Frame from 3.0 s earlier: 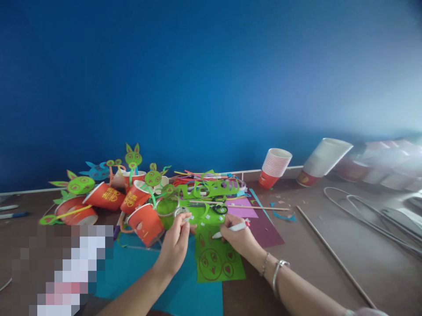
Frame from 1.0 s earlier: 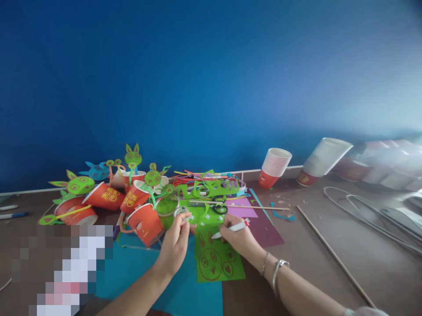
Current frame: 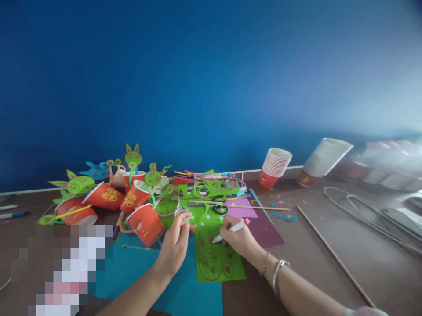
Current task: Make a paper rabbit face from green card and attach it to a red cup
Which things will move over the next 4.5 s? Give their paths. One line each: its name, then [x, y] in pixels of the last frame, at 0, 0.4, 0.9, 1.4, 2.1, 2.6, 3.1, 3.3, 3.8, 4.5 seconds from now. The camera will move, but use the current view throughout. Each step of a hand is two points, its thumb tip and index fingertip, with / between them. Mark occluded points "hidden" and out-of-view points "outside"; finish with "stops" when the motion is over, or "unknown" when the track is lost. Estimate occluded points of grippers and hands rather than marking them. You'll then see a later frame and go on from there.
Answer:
white marker with red cap: [231, 231] [230, 231] [231, 230] [231, 231] [231, 232] [233, 224] [227, 233] [223, 238] [217, 247] [199, 213]
left hand: [189, 221]/[192, 216] [189, 221]/[192, 216] [189, 221]/[191, 216] [189, 221]/[191, 216] [189, 220]/[190, 216] [189, 220]/[191, 215] [199, 235]/[200, 215] [200, 237]/[201, 214] [200, 252]/[207, 224] [187, 233]/[193, 215]
right hand: [222, 232]/[227, 235] [223, 231]/[227, 234] [223, 230]/[227, 234] [223, 231]/[227, 235] [222, 231]/[227, 234] [221, 219]/[228, 225] [218, 229]/[223, 234] [215, 233]/[219, 240] [207, 248]/[206, 249] [233, 207]/[226, 209]

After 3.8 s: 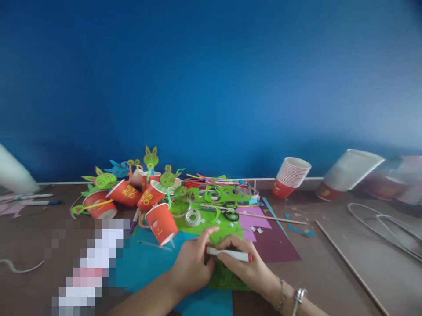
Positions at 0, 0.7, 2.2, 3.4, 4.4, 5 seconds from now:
white marker with red cap: [229, 254] [212, 219] [195, 233] stops
black-handled scissors: [226, 212] [226, 212] [237, 209] [266, 261] [251, 257] [249, 255]
green card with rabbit face drawing: [224, 273] [224, 273] [235, 263] [230, 259] [226, 256] [223, 258]
left hand: [211, 256]/[219, 230] [199, 236]/[205, 219] [234, 294]/[227, 282] [233, 288]/[235, 264] [224, 284]/[230, 261] [226, 284]/[231, 264]
right hand: [219, 254]/[218, 254] [246, 215]/[238, 216] [230, 214]/[227, 205] [274, 268]/[271, 275] [259, 267]/[253, 272] [259, 260]/[250, 269]

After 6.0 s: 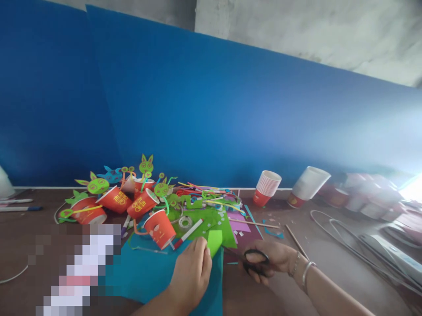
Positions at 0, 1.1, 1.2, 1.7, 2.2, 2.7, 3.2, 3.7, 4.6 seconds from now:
black-handled scissors: [245, 260] [240, 261] [238, 257] [236, 247] [238, 259] [238, 253] [236, 254] [234, 253] [230, 261]
green card with rabbit face drawing: [213, 242] [216, 248] [217, 248] [218, 249] [216, 247] [219, 250] [220, 253] [220, 250] [219, 246]
left hand: [205, 249]/[209, 256] [214, 271]/[222, 272] [216, 274]/[224, 270] [220, 279]/[226, 271] [213, 274]/[223, 276] [217, 280]/[224, 275] [217, 277]/[223, 270] [211, 272]/[221, 265] [207, 271]/[218, 267]
right hand: [249, 256]/[245, 274] [242, 250]/[242, 273] [242, 249]/[240, 270] [246, 248]/[252, 259] [245, 255]/[239, 271] [246, 252]/[254, 267] [243, 255]/[251, 269] [242, 256]/[242, 267] [223, 267]/[229, 283]

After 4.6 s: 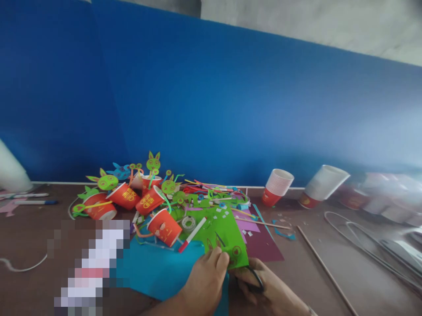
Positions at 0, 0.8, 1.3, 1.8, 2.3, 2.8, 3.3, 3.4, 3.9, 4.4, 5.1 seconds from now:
black-handled scissors: [239, 262] [231, 273] [231, 271] [244, 263] [244, 257] [243, 251] [238, 243] [238, 242] [236, 247] [238, 246] [236, 239]
green card with rabbit face drawing: [227, 246] [225, 245] [226, 246] [227, 247] [225, 249] [228, 253] [228, 253] [228, 253] [227, 251] [228, 253] [232, 259]
left hand: [215, 271]/[226, 267] [222, 271]/[227, 268] [219, 272]/[227, 268] [217, 276]/[228, 270] [220, 278]/[227, 271] [224, 281]/[228, 273] [224, 272]/[228, 269] [224, 271]/[227, 268] [224, 270]/[226, 268] [225, 273]/[228, 271] [233, 268]/[229, 276]
right hand: [232, 268]/[238, 285] [219, 271]/[228, 286] [219, 272]/[228, 288] [236, 272]/[246, 284] [241, 255]/[243, 272] [241, 251]/[248, 269] [239, 238]/[248, 253] [238, 238]/[251, 255] [233, 246]/[238, 260] [236, 242]/[247, 262] [239, 238]/[240, 252]

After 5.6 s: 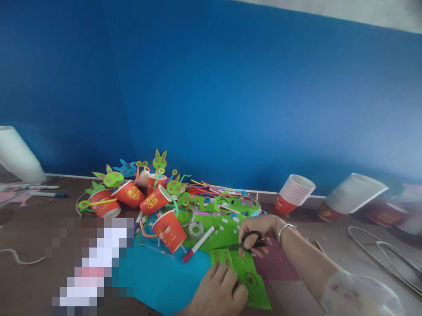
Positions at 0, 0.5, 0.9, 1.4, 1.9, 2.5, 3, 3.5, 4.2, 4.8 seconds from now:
black-handled scissors: [241, 246] [239, 242] [234, 239] [233, 238] [236, 233] [238, 234] [234, 241] [224, 248] stops
green card with rabbit face drawing: [239, 271] [239, 269] [238, 273] [236, 273] [224, 242] [215, 221] [201, 222] stops
left hand: [244, 288]/[236, 291] [241, 283]/[238, 291] [242, 277]/[236, 289] [241, 276]/[235, 288] [219, 258]/[229, 257] [221, 237]/[217, 244] [209, 230]/[212, 243] [213, 233]/[213, 251] [214, 235]/[204, 262] [213, 236]/[211, 255]
right hand: [245, 248]/[241, 257] [247, 247]/[242, 253] [240, 246]/[236, 251] [240, 246]/[234, 247] [232, 248]/[231, 236] [223, 242]/[228, 228] [220, 248]/[222, 245] [212, 259]/[215, 257] [215, 262]/[214, 258] [218, 256]/[216, 259]

